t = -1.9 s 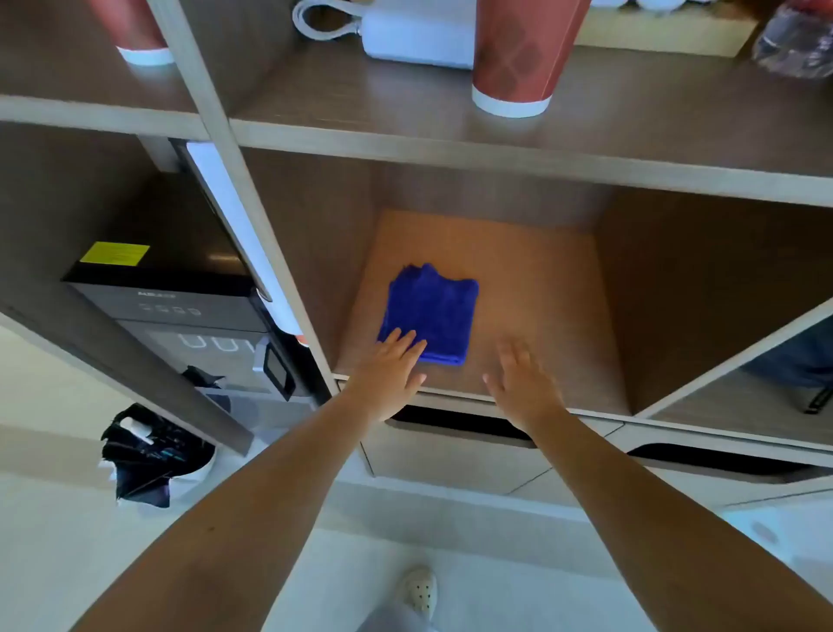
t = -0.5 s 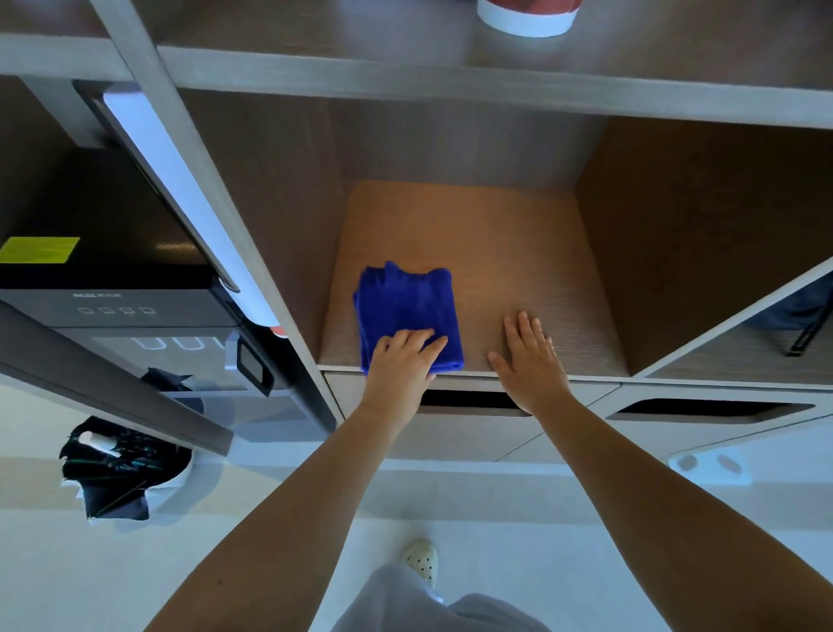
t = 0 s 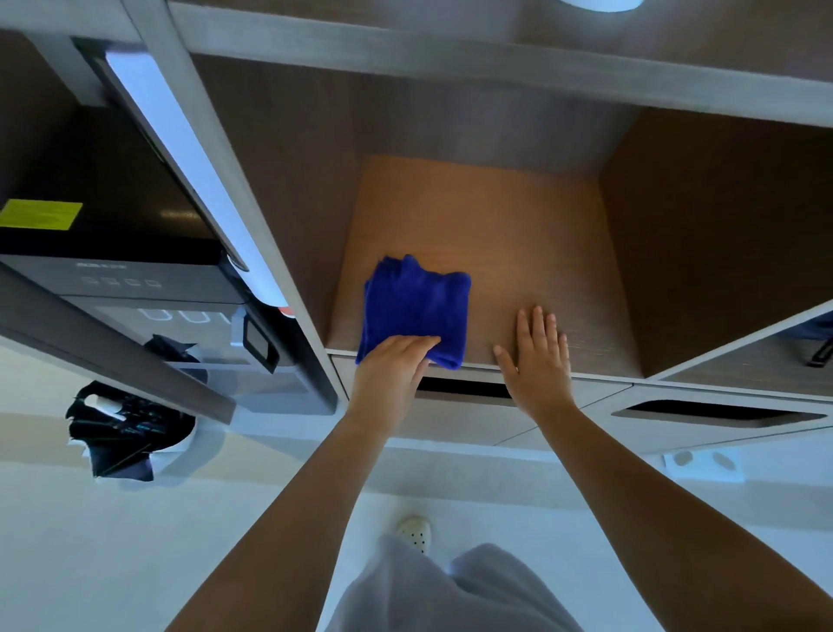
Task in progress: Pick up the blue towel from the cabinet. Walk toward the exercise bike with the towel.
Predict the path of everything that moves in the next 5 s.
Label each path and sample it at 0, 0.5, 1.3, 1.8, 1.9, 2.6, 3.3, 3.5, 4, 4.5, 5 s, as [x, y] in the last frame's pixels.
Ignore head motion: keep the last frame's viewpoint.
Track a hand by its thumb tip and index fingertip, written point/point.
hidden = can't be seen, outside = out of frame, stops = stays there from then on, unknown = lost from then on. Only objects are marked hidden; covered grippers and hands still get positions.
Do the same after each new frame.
blue towel: [415, 313] [419, 351] outside hidden hidden hidden hidden hidden hidden hidden hidden
left hand: [426, 358]/[433, 340] [402, 371]/[403, 343] outside unknown
right hand: [499, 344]/[525, 310] [490, 351]/[502, 319] outside unknown

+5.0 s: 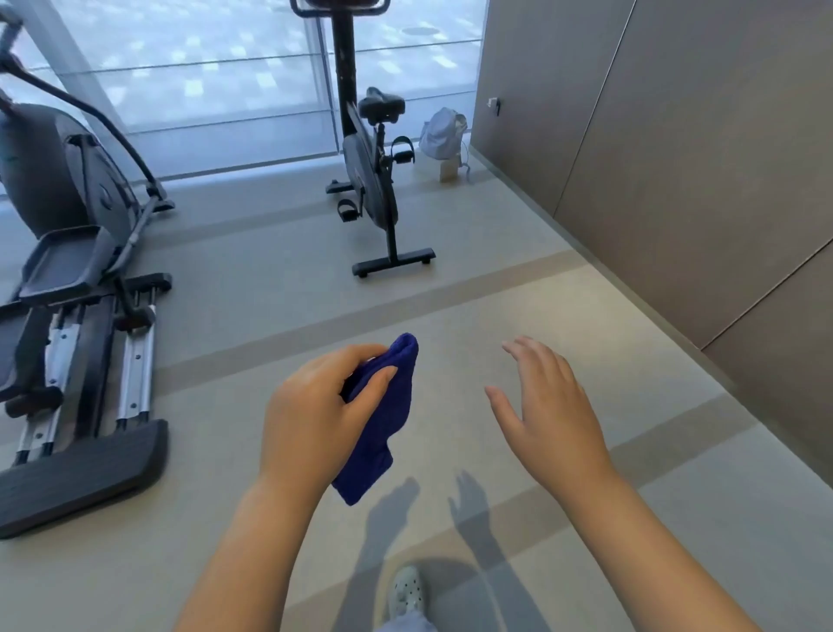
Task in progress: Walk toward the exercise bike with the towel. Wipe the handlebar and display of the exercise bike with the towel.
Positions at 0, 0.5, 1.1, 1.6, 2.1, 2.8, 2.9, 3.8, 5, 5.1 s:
blue towel: [381, 416] [473, 213] [519, 110] [483, 61] [476, 40] [478, 19] [472, 18] outside outside outside
left hand: [384, 367]/[389, 352] [475, 183]/[478, 173] [518, 87]/[519, 85] [482, 47]/[483, 44] [476, 25]/[475, 26] [478, 7]/[475, 10] [471, 6]/[469, 8] outside outside outside
right hand: [489, 385]/[505, 343] [528, 211]/[537, 192] [554, 105]/[555, 104] [513, 65]/[516, 59] [497, 43]/[500, 39] [483, 22]/[480, 19] [478, 17]/[474, 17] outside outside outside

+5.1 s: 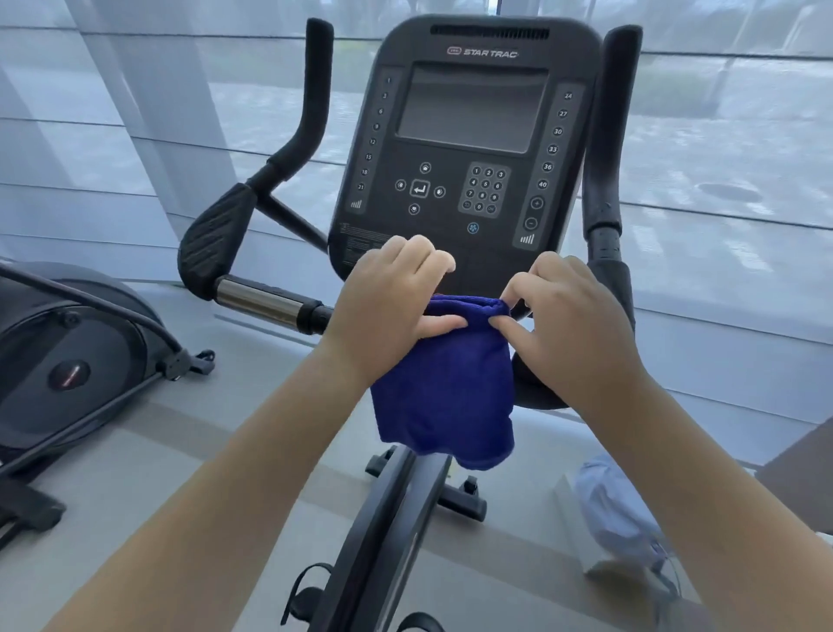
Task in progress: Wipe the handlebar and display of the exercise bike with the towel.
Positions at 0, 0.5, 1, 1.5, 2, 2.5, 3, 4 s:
blue towel: [445, 381] [450, 373] [457, 369] [432, 365] [442, 364] [448, 369] [388, 346] [303, 314]
left hand: [462, 309]/[438, 274] [498, 394]/[468, 334] [492, 389]/[465, 334] [473, 377]/[443, 330] [477, 380]/[452, 330] [505, 386]/[480, 337] [426, 359]/[410, 312] [334, 330]/[323, 289]
right hand: [500, 316]/[514, 313] [499, 369]/[499, 323] [539, 415]/[518, 354] [533, 413]/[518, 357] [529, 413]/[514, 357] [531, 410]/[523, 359] [481, 411]/[475, 347] [405, 362]/[425, 339]

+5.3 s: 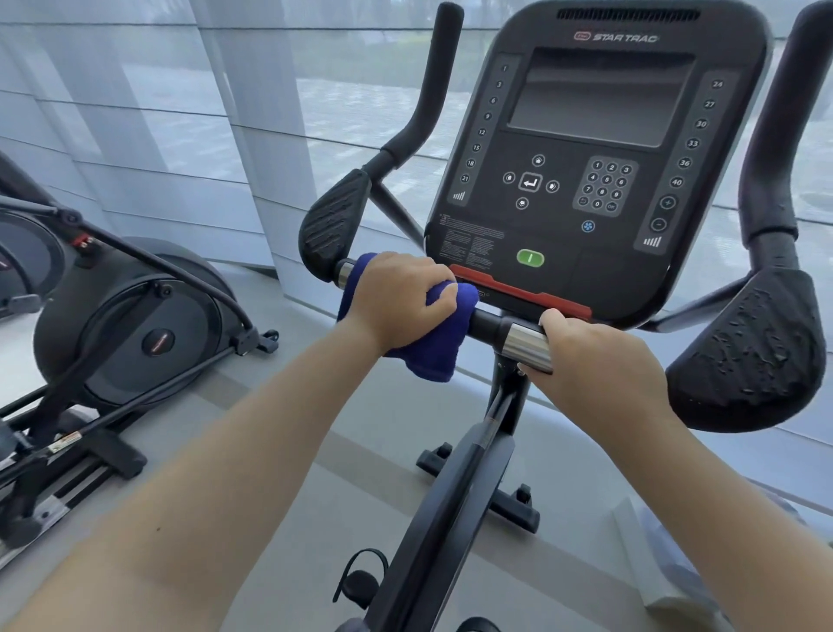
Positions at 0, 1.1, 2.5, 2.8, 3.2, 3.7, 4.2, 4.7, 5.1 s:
blue towel: [416, 317] [458, 330] [457, 340] [458, 337] [468, 328] [470, 331] [471, 326] [526, 350] [597, 371]
left hand: [447, 281]/[442, 292] [493, 311]/[483, 299] [496, 298]/[473, 315] [502, 290]/[473, 318] [486, 367]/[490, 303] [494, 359]/[483, 324] [512, 369]/[490, 315] [583, 400]/[550, 326] [669, 420]/[619, 351]
right hand: [529, 365]/[558, 349] [542, 370]/[565, 353] [541, 375]/[563, 355] [536, 359]/[559, 349] [543, 372]/[562, 355] [537, 362]/[555, 348] [527, 354]/[549, 334] [612, 370]/[606, 317] [705, 371]/[685, 325]

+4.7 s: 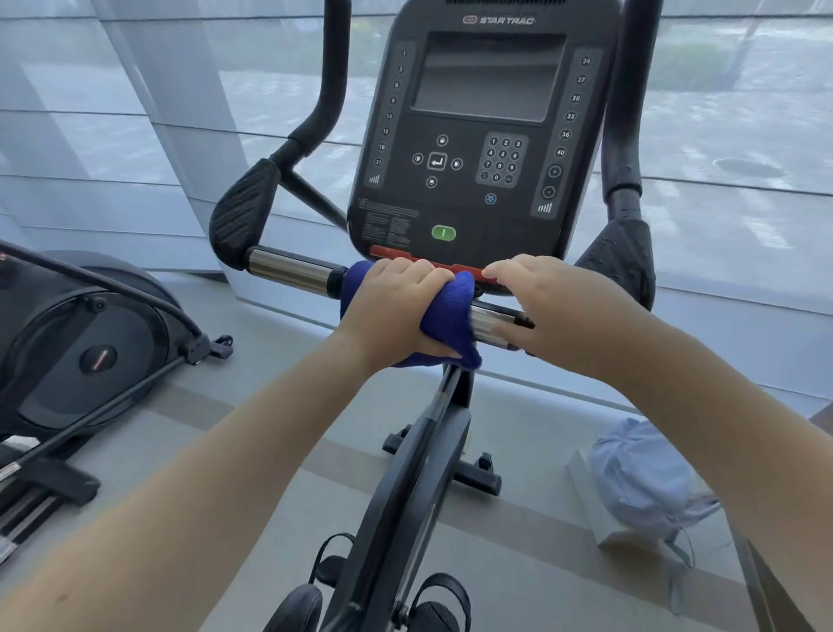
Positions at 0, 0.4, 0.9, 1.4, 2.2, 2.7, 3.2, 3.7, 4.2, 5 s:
blue towel: [423, 313] [481, 323] [489, 326] [451, 317] [447, 330] [449, 331] [467, 333] [484, 323] [565, 332] [556, 323]
left hand: [472, 350]/[444, 289] [539, 357]/[500, 304] [525, 366]/[499, 291] [418, 345]/[397, 292] [418, 357]/[399, 287] [420, 304]/[409, 294] [424, 303]/[423, 301] [438, 273]/[442, 256] [526, 274]/[527, 260] [470, 311]/[476, 310]
right hand: [484, 318]/[480, 274] [552, 308]/[539, 273] [518, 353]/[521, 313] [411, 347]/[440, 274] [409, 319]/[454, 302] [443, 359]/[448, 279] [517, 278]/[495, 265] [559, 276]/[533, 264] [649, 271]/[627, 251] [505, 310]/[526, 297]

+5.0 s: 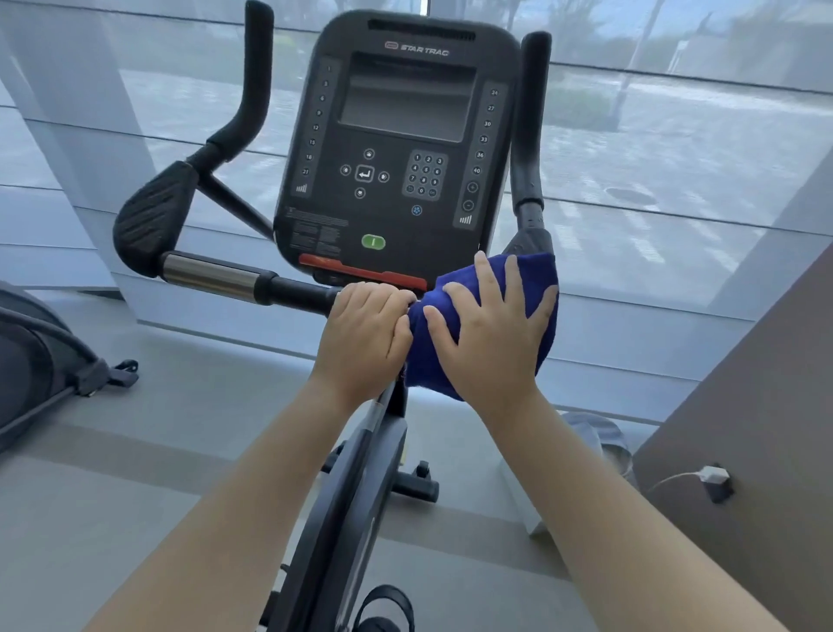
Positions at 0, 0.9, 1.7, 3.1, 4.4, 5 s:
blue towel: [479, 319] [484, 317] [491, 309] [493, 294] [504, 318] [503, 258]
left hand: [401, 310]/[407, 311] [412, 313]/[408, 307] [412, 316]/[407, 307] [416, 314]/[406, 308] stops
right hand: [433, 309]/[451, 297] [438, 320]/[463, 277] [485, 283]/[476, 274] [498, 272]/[504, 242] [487, 324]/[543, 294] [501, 240]/[501, 221]

